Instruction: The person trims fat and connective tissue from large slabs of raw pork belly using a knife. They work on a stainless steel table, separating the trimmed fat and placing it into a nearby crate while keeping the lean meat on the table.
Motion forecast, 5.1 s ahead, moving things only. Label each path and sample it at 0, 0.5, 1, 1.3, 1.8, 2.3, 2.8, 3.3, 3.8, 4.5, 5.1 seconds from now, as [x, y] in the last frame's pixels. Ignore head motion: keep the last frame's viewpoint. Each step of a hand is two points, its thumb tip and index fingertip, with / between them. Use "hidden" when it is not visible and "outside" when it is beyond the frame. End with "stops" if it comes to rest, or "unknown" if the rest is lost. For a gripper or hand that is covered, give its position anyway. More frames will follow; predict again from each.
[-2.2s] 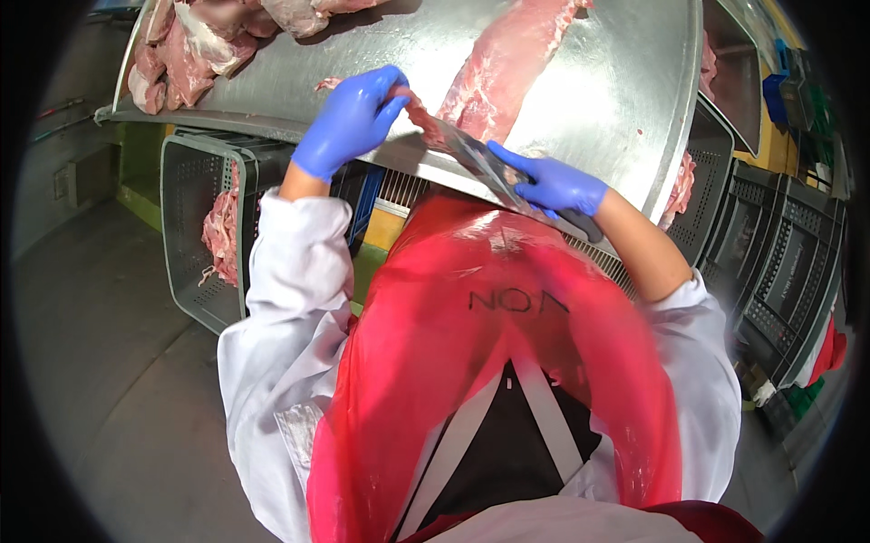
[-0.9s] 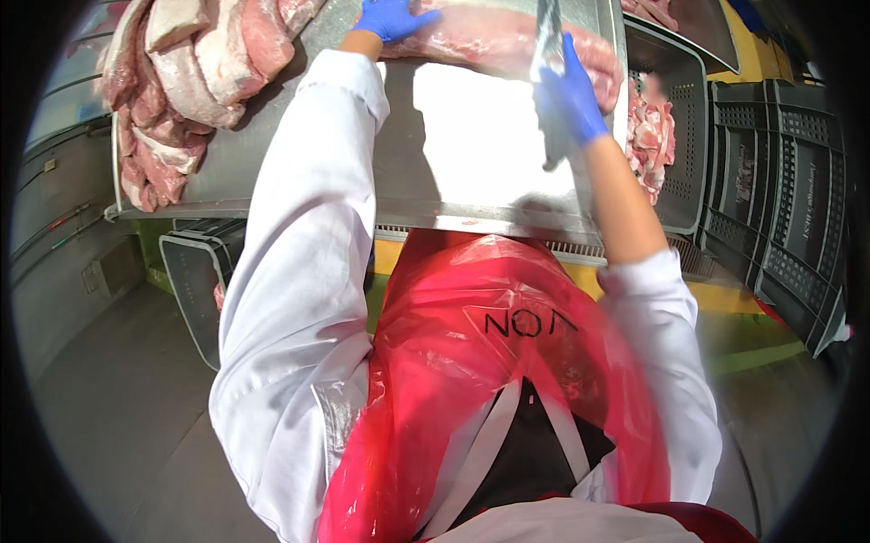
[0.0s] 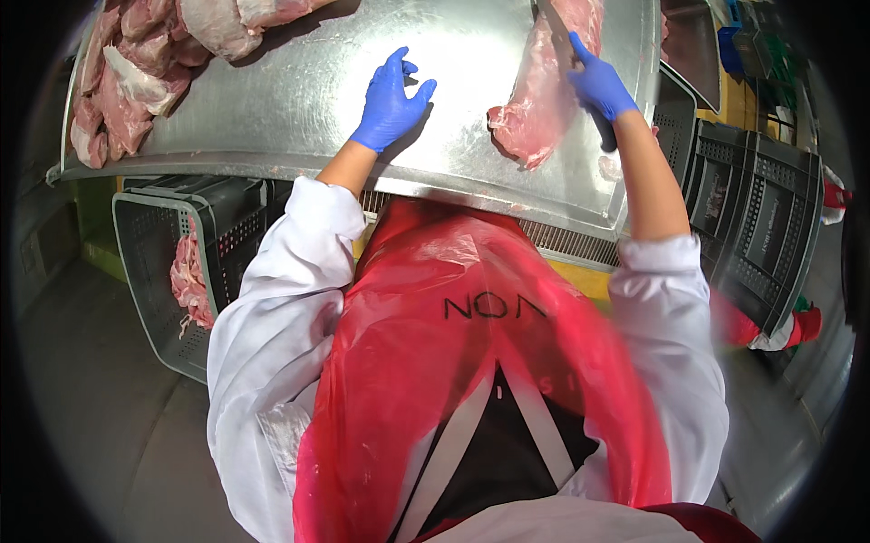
black-handled knife: [576, 68] [634, 139] [547, 69] [553, 77] [565, 164] [572, 216] [520, 213] [574, 101] [507, 11] [469, 125] [527, 170]
long slab of raw pork: [551, 75] [561, 68] [543, 76] [560, 71] [554, 74] [554, 74] [554, 74] [550, 69] [514, 55] stops
thin pink strip of meat trimming: hidden hidden [515, 35] [527, 27] [509, 50] [465, 111] [448, 111] [233, 231] hidden hidden hidden
small meat scrap: hidden hidden hidden hidden hidden hidden hidden hidden [457, 134] [452, 144] [309, 189]
left hand: [433, 88]/[408, 52] [540, 48]/[514, 39] [522, 33]/[505, 43] [530, 30]/[516, 33] [508, 11]/[494, 12] [452, 91]/[442, 69] [479, 131]/[475, 134] [176, 193]/[181, 182] [245, 206]/[224, 197] [451, 144]/[447, 138] [310, 202]/[318, 185]
right hand: [571, 73]/[571, 36] [624, 153]/[639, 106] [544, 70]/[548, 37] [552, 82]/[544, 49] [570, 166]/[557, 121] [579, 247]/[587, 198] [530, 242]/[534, 194] [558, 125]/[590, 94] [511, 29]/outside [515, 127]/[474, 113] [566, 171]/[528, 154]

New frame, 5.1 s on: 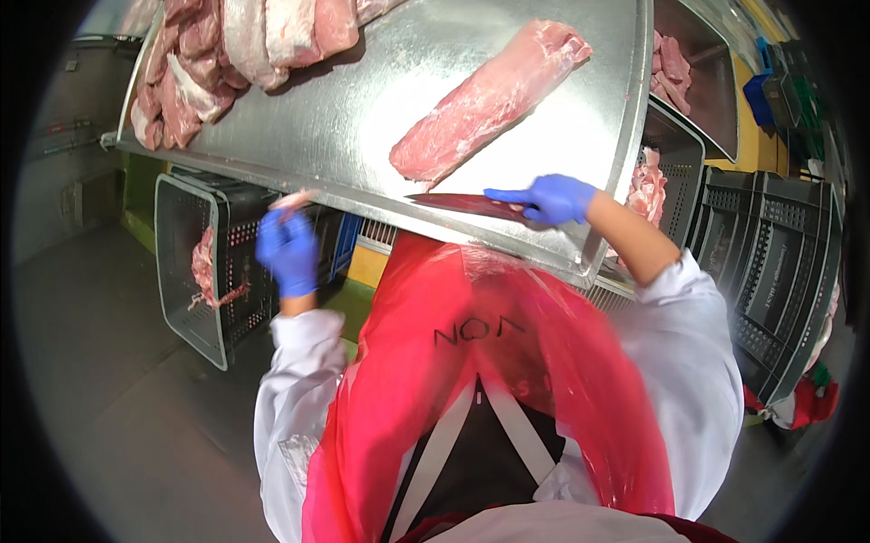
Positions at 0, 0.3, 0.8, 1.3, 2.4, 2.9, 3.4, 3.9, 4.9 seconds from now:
black-handled knife: [487, 206] [564, 167] [620, 232] [631, 258] [618, 196] [573, 179] [578, 95] [543, 123] [471, 124]
long slab of raw pork: [492, 100] [492, 100] [464, 78] [504, 114] [491, 98] [488, 99] [483, 89] stops
long strip of pork fat: hidden hidden hidden hidden hidden [578, 123] [604, 128] [583, 117] [576, 116]
left hand: [289, 212]/[297, 200] [272, 202]/[252, 181] [453, 83]/[442, 78] [549, 189]/[559, 176] [568, 127]/[561, 112] [578, 122]/[566, 114] [603, 131]/[602, 123] [618, 137]/[615, 133] [651, 154]/[649, 147]
right hand: [527, 209]/[488, 191] [568, 203]/[574, 157] [604, 259]/[633, 232] [612, 280]/[644, 260] [603, 198]/[638, 183] [570, 192]/[591, 157] [541, 154]/[540, 150] [528, 160]/[547, 138] [458, 125]/[485, 92]

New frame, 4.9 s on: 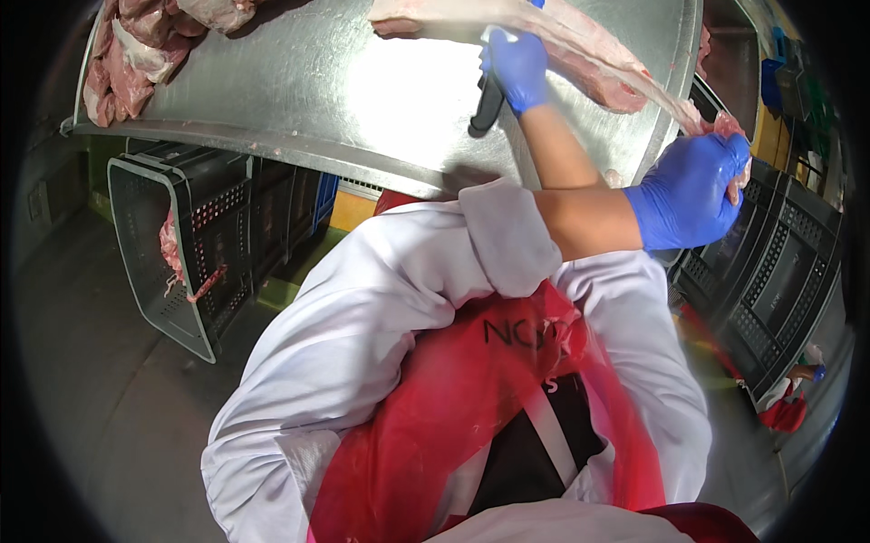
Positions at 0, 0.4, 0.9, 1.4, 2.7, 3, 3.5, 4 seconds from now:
black-handled knife: [495, 68] [436, 69] [397, 33] [289, 86] [517, 171] [540, 104] [448, 142] [496, 115]
long strip of pork fat: [659, 98] [655, 89] [651, 68] outside [361, 129] [359, 125] [354, 124] [315, 138]
small piece of fatty pork: hidden hidden hidden hidden [465, 133] [439, 88] [400, 94] [417, 114]
left hand: [737, 172]/[739, 166] [783, 168]/[770, 184] [814, 233]/[802, 241] unknown
right hand: [480, 68]/[513, 32] [421, 72]/[451, 39] [385, 41]/[391, 27] [327, 110]/[341, 68] [541, 195]/[536, 155] [553, 151]/[550, 112] [480, 165]/[462, 133] [520, 148]/[508, 116]

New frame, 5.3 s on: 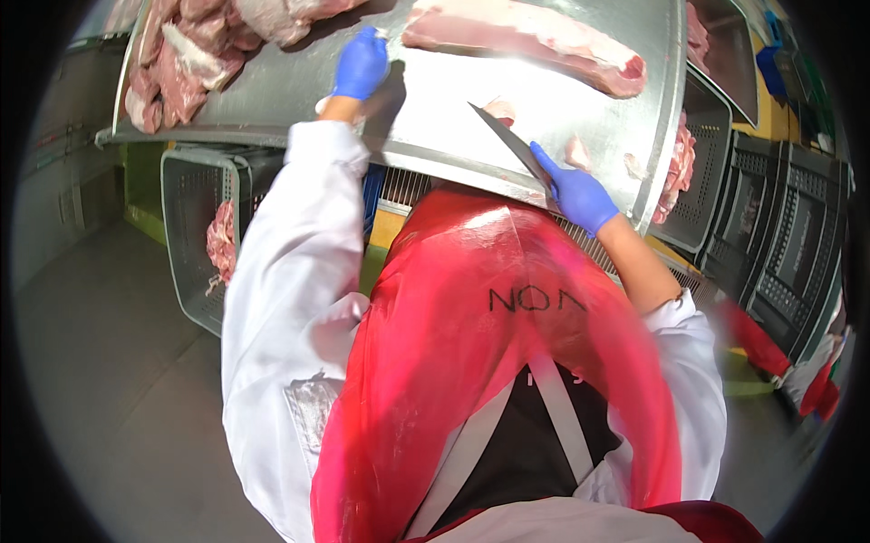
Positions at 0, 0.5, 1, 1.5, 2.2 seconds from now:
black-handled knife: [527, 157] [584, 180] [647, 162] [635, 109] [619, 90]
small piece of fatty pork: [499, 113] [526, 118] [550, 125] [238, 105] hidden
left hand: [393, 41]/[390, 38] [675, 73]/[668, 57] [561, 155]/[563, 145] [269, 86]/[258, 82] [508, 26]/[503, 1]
right hand: [557, 184]/[537, 145] [600, 210]/[604, 169] [641, 178]/[665, 156] [629, 131]/[651, 106] [605, 112]/[631, 91]

